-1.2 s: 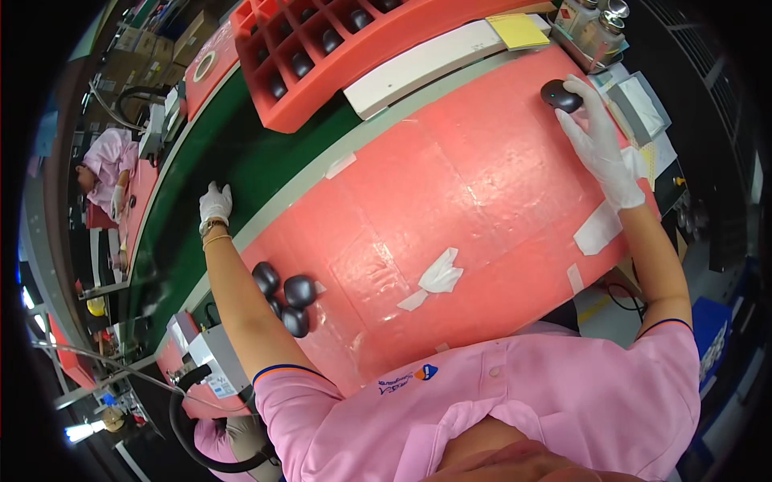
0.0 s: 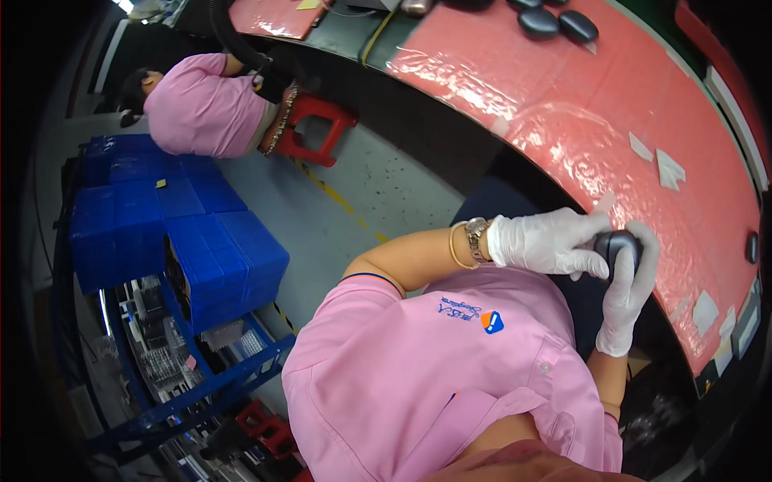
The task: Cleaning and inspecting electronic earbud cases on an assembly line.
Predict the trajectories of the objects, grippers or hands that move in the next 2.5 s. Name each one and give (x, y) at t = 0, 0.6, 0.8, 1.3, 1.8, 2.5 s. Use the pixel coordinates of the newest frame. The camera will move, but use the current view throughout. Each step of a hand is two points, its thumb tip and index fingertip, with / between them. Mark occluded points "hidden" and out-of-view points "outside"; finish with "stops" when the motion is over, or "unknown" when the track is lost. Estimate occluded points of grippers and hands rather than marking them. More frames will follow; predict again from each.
dark gray earbud case: (619, 249) (639, 258) (638, 240) (418, 148) (310, 92) (625, 183)
left hand: (606, 273)/(602, 237) (605, 292)/(615, 238) (605, 272)/(629, 213) (404, 177)/(423, 137) (317, 97)/(314, 86) (625, 202)/(628, 192)
right hand: (624, 249)/(628, 224) (684, 246)/(662, 223) (682, 232)/(660, 211) (631, 192)/(623, 171) (664, 197)/(654, 176) (665, 183)/(661, 154)

